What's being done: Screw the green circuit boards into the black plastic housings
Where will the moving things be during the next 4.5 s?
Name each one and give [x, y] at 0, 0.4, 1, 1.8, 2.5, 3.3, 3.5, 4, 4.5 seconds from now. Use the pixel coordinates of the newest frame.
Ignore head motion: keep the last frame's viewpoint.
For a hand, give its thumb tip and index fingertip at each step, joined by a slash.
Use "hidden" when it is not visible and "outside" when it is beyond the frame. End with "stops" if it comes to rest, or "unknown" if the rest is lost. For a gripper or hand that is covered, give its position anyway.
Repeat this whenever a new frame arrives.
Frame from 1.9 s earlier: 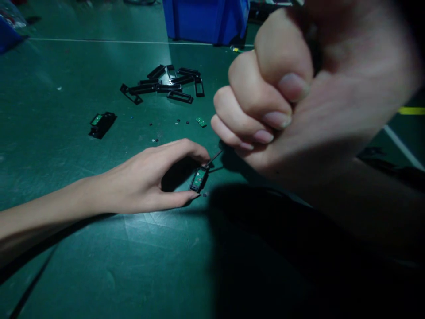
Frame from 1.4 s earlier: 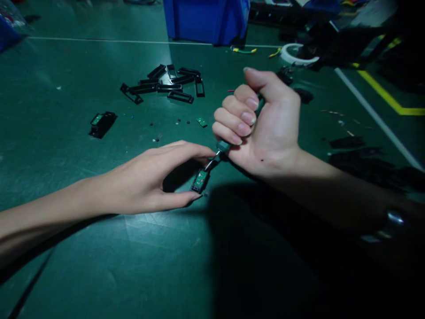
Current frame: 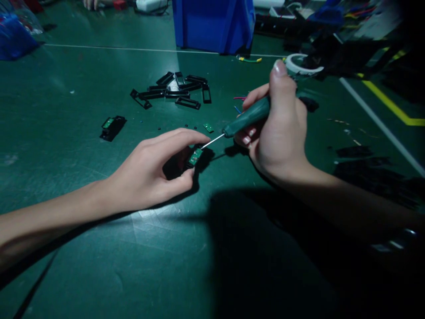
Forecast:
green-handled screwdriver: [242, 122] [225, 122] [236, 155] [236, 156] [237, 152] [235, 157] [232, 157] [228, 166] [228, 162]
black plastic housing: [199, 159] [177, 142] [179, 156] [180, 159] [180, 153] [179, 156] [179, 157] [183, 169] [184, 164]
small green circuit board: [195, 157] [178, 140] [180, 153] [182, 156] [180, 149] [179, 153] [179, 154] [185, 168] [185, 162]
left hand: [196, 174]/[215, 148] [194, 147]/[202, 136] [198, 168]/[203, 143] [201, 166]/[208, 157] [197, 160]/[198, 150] [202, 165]/[208, 157] [203, 166]/[210, 157] [204, 179]/[217, 170] [204, 174]/[212, 165]
right hand: [275, 59]/[247, 107] [239, 82]/[230, 115] [223, 164]/[219, 160] [225, 160]/[220, 160] [223, 156]/[220, 160] [223, 164]/[216, 152] [222, 166]/[213, 152] [227, 182]/[212, 160] [223, 175]/[211, 158]

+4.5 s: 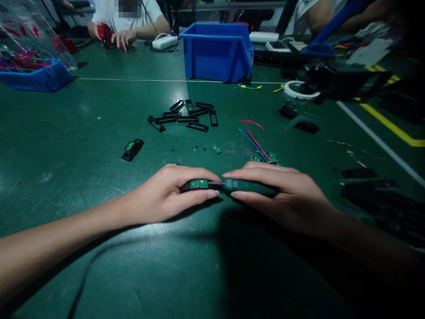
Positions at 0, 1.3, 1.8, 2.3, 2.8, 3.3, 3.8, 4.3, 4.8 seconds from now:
green-handled screwdriver: [238, 185] [236, 186] [236, 185] [237, 186] [236, 187] [236, 185] [237, 185] [245, 185] [246, 176]
right hand: [233, 197]/[221, 180] [237, 199]/[224, 178] [234, 194]/[223, 176] [234, 194]/[223, 176] [232, 194]/[220, 177] [232, 196]/[221, 174] [235, 199]/[225, 179] [241, 186]/[237, 187] [246, 171]/[244, 179]

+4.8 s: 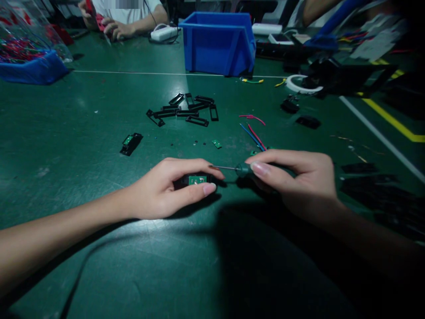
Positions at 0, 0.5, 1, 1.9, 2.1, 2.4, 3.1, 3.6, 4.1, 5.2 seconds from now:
green-handled screwdriver: [247, 170] [256, 138] [246, 179] [239, 184] [240, 183] [241, 180] stops
black plastic housing: [195, 181] [199, 184] [202, 186] [204, 188] [205, 186] [207, 183] [209, 183] stops
small green circuit board: [197, 180] [202, 187] [204, 189] [208, 193] [211, 191] [213, 188] [213, 186] stops
left hand: [215, 189]/[224, 180] [213, 199]/[217, 178] [212, 204]/[219, 180] [210, 210]/[229, 180] [211, 204]/[230, 179] [210, 196]/[229, 179] [210, 193]/[228, 181] [209, 191]/[225, 181] [210, 175]/[221, 176] [214, 183]/[221, 176]
right hand: [246, 164]/[244, 173] [250, 145]/[249, 131] [222, 190]/[228, 190] [215, 197]/[239, 205] [215, 198]/[237, 203] [217, 195]/[235, 202] [213, 194]/[238, 201] [211, 195]/[215, 198] [212, 190]/[219, 198] [213, 191]/[230, 199]

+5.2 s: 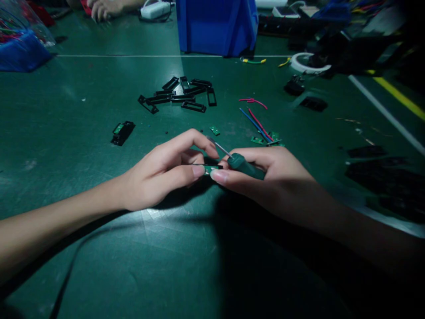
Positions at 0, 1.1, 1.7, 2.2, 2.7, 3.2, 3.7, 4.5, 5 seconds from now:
green-handled screwdriver: [239, 163] [240, 160] [239, 159] [238, 159] [242, 153] [240, 161] [242, 164] [239, 161] [242, 157]
black plastic housing: [207, 167] [208, 163] [208, 162] [207, 163] [212, 168] [214, 172] stops
left hand: [210, 169]/[218, 161] [207, 169]/[218, 163] [206, 165]/[215, 165] [207, 166]/[219, 165] [213, 183]/[232, 161] [209, 190]/[228, 158] [207, 188]/[222, 163] [210, 189]/[217, 170] [210, 193]/[217, 165]
right hand: [209, 178]/[228, 186] [211, 171]/[237, 184] [210, 169]/[243, 186] [210, 169]/[223, 184] [214, 164]/[229, 183] [216, 178]/[210, 170] [217, 183]/[209, 172] [215, 178]/[215, 179] [219, 174]/[218, 176]

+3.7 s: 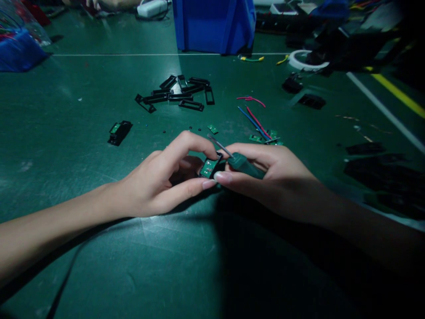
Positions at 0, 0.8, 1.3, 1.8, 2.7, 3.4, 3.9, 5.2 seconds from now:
green-handled screwdriver: [239, 163] [237, 159] [239, 155] [240, 148] [230, 154] [228, 162] [227, 163] [226, 165]
black plastic housing: [211, 167] [211, 168] [212, 170] [211, 169] [208, 180] stops
small green circuit board: [209, 167] [206, 170] [207, 171] [209, 168] [207, 177] stops
left hand: [204, 187]/[218, 162] [207, 188]/[214, 169] [208, 192]/[214, 164] [213, 190]/[228, 153] [216, 200]/[209, 169] [209, 189]/[212, 174] [209, 187]/[209, 175] [212, 195]/[205, 174]
right hand: [215, 182]/[207, 171] [212, 178]/[213, 178] [216, 173]/[216, 176] [219, 164]/[213, 161] [215, 164]/[205, 147] [214, 177]/[204, 159] [214, 178]/[203, 158] [211, 190]/[201, 158]

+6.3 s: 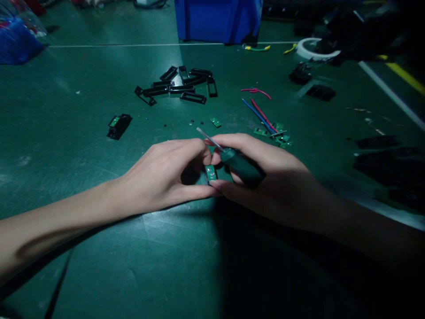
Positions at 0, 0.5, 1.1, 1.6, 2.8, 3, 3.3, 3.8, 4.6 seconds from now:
green-handled screwdriver: [232, 159] [232, 159] [231, 157] [232, 157] [238, 145] [241, 142] [260, 152] [261, 164] [262, 177]
small green circuit board: [211, 174] [211, 173] [210, 173] [210, 173] [216, 165] [217, 162] [219, 165] [222, 171] [221, 178]
left hand: [216, 188]/[207, 168] [216, 189]/[208, 168] [216, 190]/[210, 167] [217, 190]/[209, 167] [212, 174]/[217, 170] [215, 174]/[213, 170] [214, 178]/[213, 172] [215, 182]/[215, 176] [213, 186]/[220, 185]
right hand: [214, 185]/[203, 145] [213, 186]/[203, 146] [214, 183]/[203, 146] [213, 185]/[204, 145] [217, 164]/[208, 137] [221, 154]/[216, 139] [220, 180]/[235, 163] [220, 187]/[230, 172] [224, 190]/[226, 182]

